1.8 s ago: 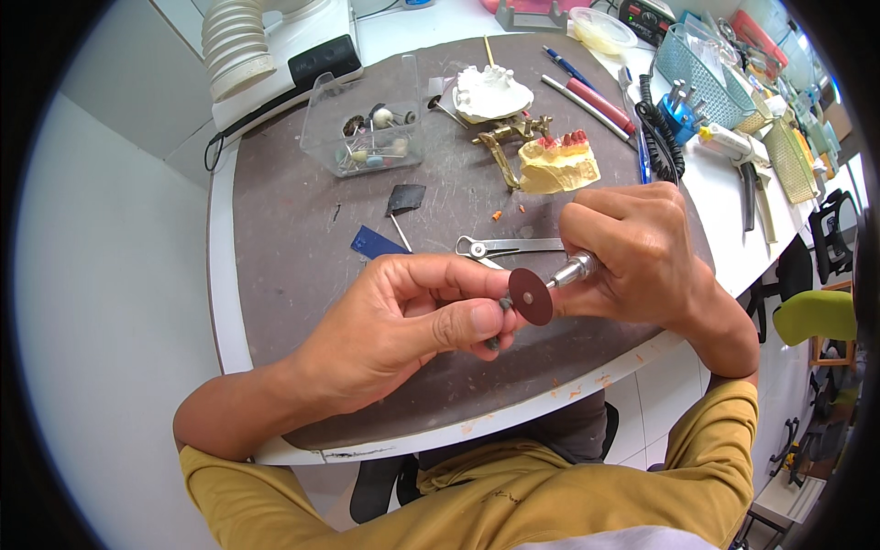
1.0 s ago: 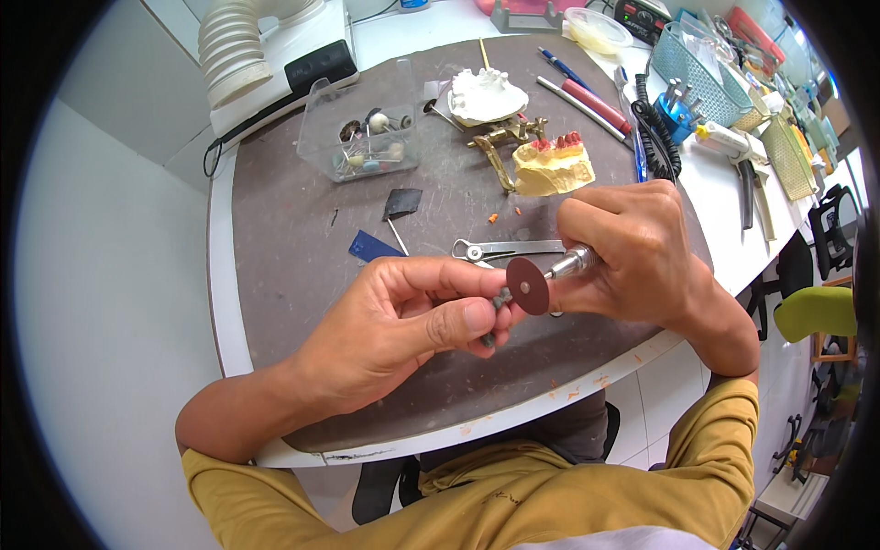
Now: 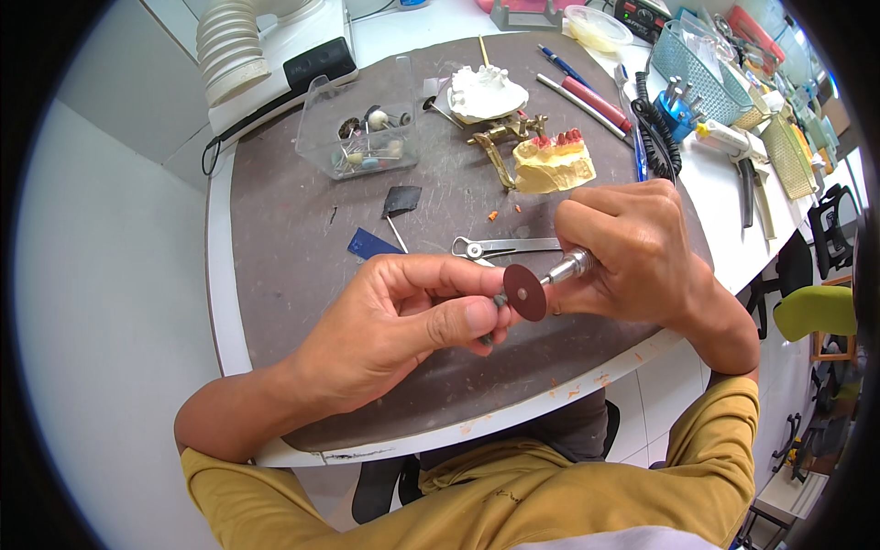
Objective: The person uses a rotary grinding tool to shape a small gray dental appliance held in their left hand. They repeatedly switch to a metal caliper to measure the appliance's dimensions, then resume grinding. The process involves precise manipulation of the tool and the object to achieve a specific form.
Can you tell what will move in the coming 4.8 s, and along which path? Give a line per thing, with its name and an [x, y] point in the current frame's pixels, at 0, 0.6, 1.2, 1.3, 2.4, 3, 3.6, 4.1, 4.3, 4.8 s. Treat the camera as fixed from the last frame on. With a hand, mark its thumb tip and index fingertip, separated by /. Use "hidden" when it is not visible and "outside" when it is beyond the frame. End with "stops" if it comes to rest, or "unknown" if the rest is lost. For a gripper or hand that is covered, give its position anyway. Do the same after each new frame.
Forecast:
left hand: [489, 309]/[512, 281] [480, 294]/[512, 278] [484, 298]/[510, 279] [483, 300]/[509, 276] [480, 288]/[511, 273] stops

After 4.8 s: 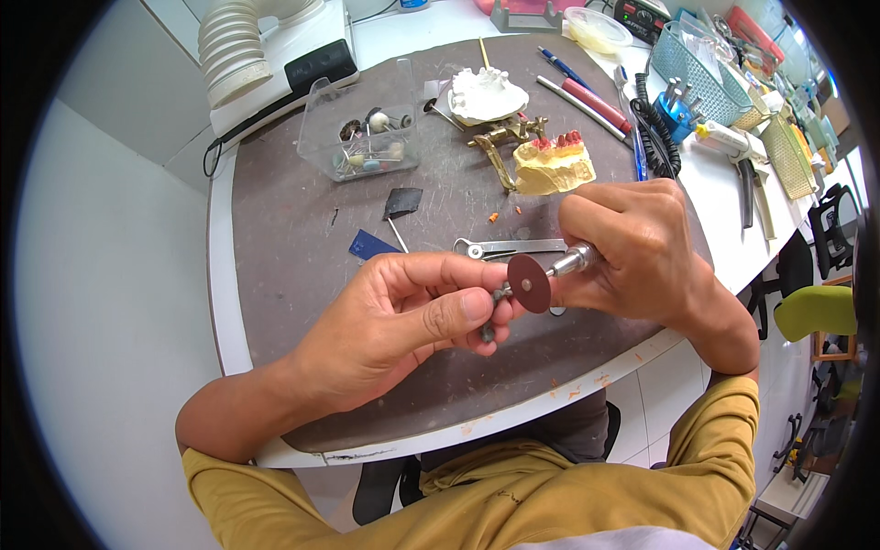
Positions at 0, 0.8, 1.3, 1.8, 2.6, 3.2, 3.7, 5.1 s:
small gray metal dental bridge: [494, 311] [494, 316] [498, 308] [489, 288] [482, 275] [469, 278] [438, 257] [447, 230]
rotary grinding handpiece with red disc: [579, 257] [572, 264] [580, 260] [598, 250] [617, 139] [611, 145] [611, 146] [626, 168]
metal caliper: [516, 247] [516, 247] [516, 247] [516, 247] [516, 247] [516, 247] [516, 247] [536, 253]
left hand: [479, 293]/[510, 280] [486, 302]/[510, 280] [484, 310]/[511, 280] [483, 299]/[503, 261] [467, 271]/[492, 236] [460, 257]/[481, 231] [420, 217]/[449, 211] [432, 221]/[454, 212]
right hand: [521, 300]/[602, 249] [520, 306]/[599, 249] [522, 305]/[604, 250] [532, 282]/[605, 237] [611, 133]/[609, 101] [601, 145]/[610, 128] [598, 146]/[605, 127] [552, 255]/[534, 242]

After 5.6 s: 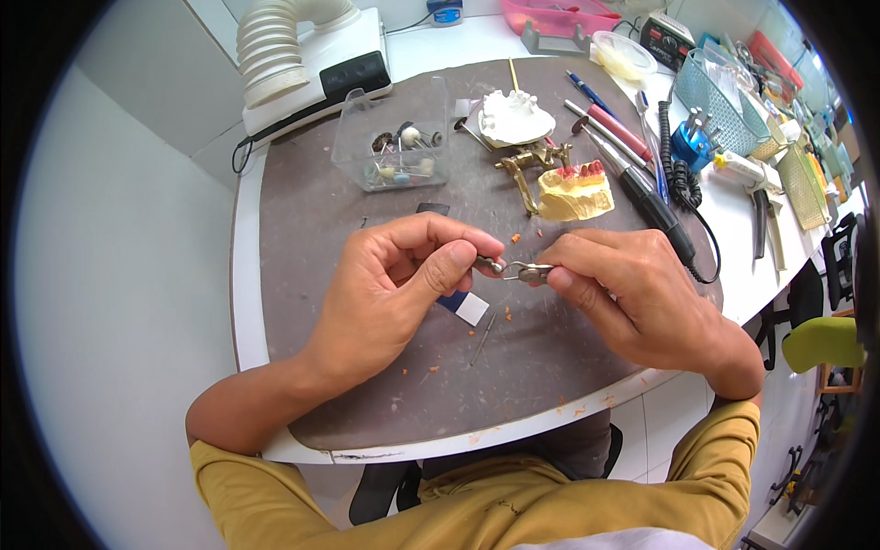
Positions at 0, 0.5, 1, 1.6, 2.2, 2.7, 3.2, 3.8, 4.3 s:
metal caliper: [542, 275] [538, 279] [545, 309] [555, 310] [549, 313] [547, 298] [545, 301] [551, 303] [545, 299]
left hand: [471, 247]/[491, 251] [479, 262]/[492, 268] [477, 240]/[491, 248] [480, 272]/[478, 232] [478, 270]/[477, 241] [483, 270]/[476, 249] [479, 272]/[473, 250] [475, 267]/[465, 231] [476, 272]/[467, 248]
right hand: [561, 279]/[566, 276] [558, 285]/[564, 279] [540, 291]/[535, 311] [536, 275]/[517, 295] [531, 280]/[515, 301] [529, 275]/[515, 297] [529, 278]/[516, 302] [534, 275]/[519, 306] [529, 281]/[519, 296]

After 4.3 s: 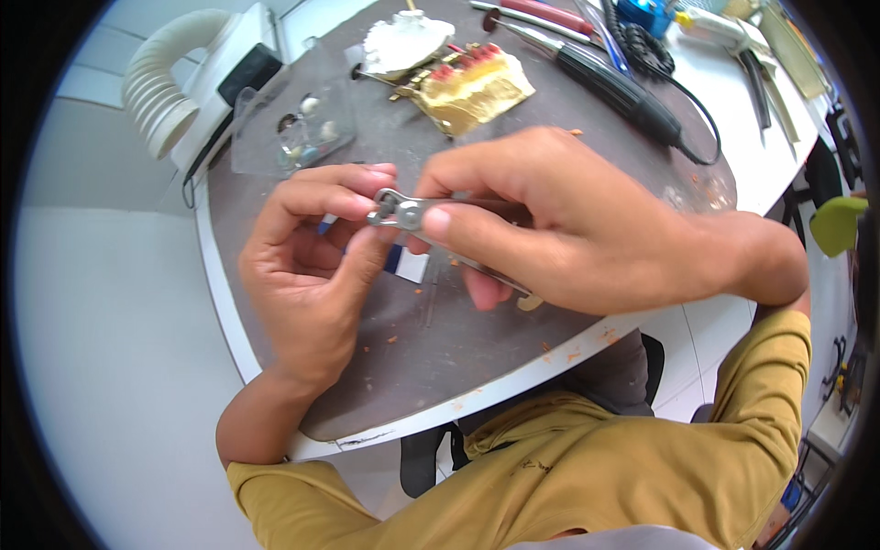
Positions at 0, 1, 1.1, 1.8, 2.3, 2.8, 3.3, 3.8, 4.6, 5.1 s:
small gray metal dental bridge: [384, 209] [395, 231] [395, 231] [348, 200] [383, 266] [425, 323] [440, 324] stops
rotary grinding handpiece with red disc: [600, 78] [600, 78] [600, 78] [600, 78] [576, 55] [581, 190] [556, 207] stops
metal caliper: [461, 241] [442, 238] [442, 237] [435, 259] [458, 253] stops
left hand: [390, 228]/[362, 207] [401, 257]/[371, 236] [401, 256]/[370, 235] [349, 218]/[328, 190] [358, 266]/[370, 213] [384, 309]/[445, 265] [405, 298]/[447, 281] [413, 303]/[454, 286] unknown
right hand: [441, 222]/[448, 241] [460, 240]/[462, 248] [460, 240]/[462, 248] [476, 239]/[506, 214] [568, 49]/[579, 28] [512, 327]/[591, 176] [505, 296]/[558, 191] [499, 305]/[569, 199] [500, 308]/[549, 194] [501, 310]/[548, 195]

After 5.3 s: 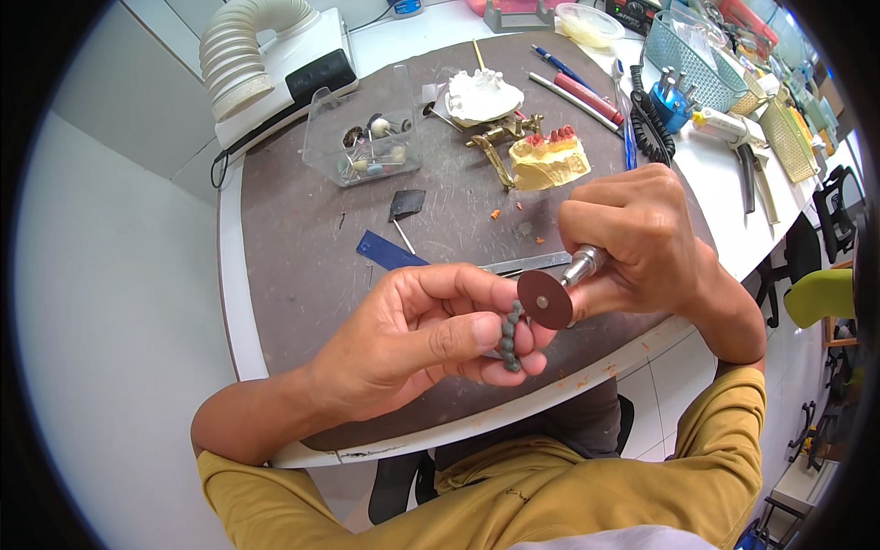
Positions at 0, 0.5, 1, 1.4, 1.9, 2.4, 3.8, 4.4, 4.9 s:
small gray metal dental bridge: [509, 335] [509, 337] [509, 339] [507, 337] [508, 342] [507, 336] [509, 340] [482, 267] [465, 249]
rotary grinding handpiece with red disc: [587, 261] [587, 259] [586, 263] [588, 261] [585, 268] [586, 259] [584, 266] [627, 111] [615, 137]
left hand: [496, 311]/[510, 308] [495, 314]/[511, 306] [495, 314]/[511, 306] [492, 312]/[512, 304] [492, 315]/[512, 306] [490, 315]/[513, 302] [498, 318]/[514, 297] [479, 276]/[479, 238] [458, 257]/[448, 218]
right hand: [538, 331]/[588, 245] [547, 328]/[605, 249] [545, 334]/[603, 251] [548, 333]/[606, 251] [546, 335]/[603, 253] [546, 332]/[605, 249] [544, 325]/[604, 253] [627, 113]/[630, 93] [602, 137]/[611, 116]

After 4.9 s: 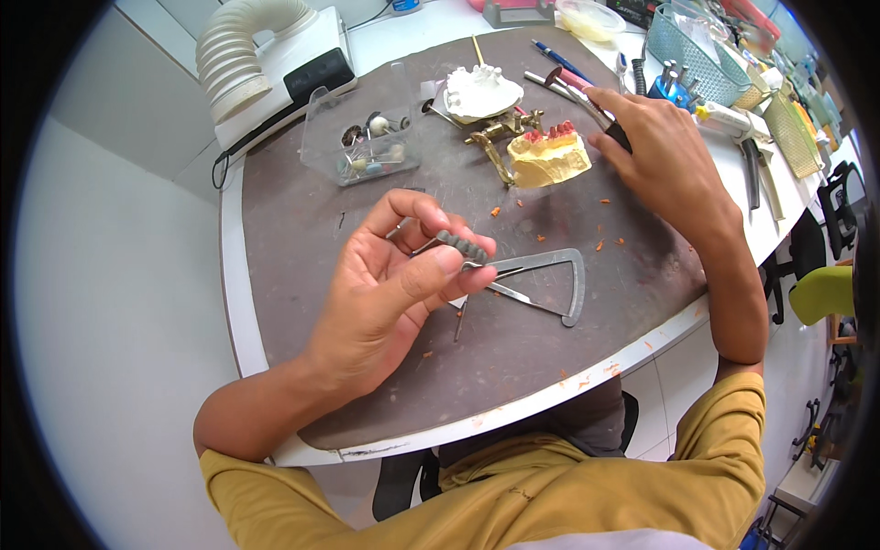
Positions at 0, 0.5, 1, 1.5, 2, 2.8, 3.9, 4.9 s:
small gray metal dental bridge: [463, 247] [440, 221] [444, 217] [450, 225] [441, 230] [444, 242] [483, 253] [502, 359]
rotary grinding handpiece with red disc: [617, 132] [604, 155] [613, 151] [628, 135] [619, 144] [614, 147] [602, 266] [581, 307]
left hand: [457, 256]/[446, 217] [436, 232]/[414, 206] [434, 233]/[414, 202] [436, 234]/[422, 200] [419, 226]/[433, 192] [437, 233]/[450, 196] [467, 265]/[467, 236] [506, 370]/[478, 362]
right hand: [605, 132]/[613, 111] [594, 149]/[613, 143] [594, 153]/[615, 143] [618, 123]/[623, 106] [607, 135]/[615, 118] [597, 147]/[619, 142] [543, 274]/[541, 228] [523, 368]/[600, 296]

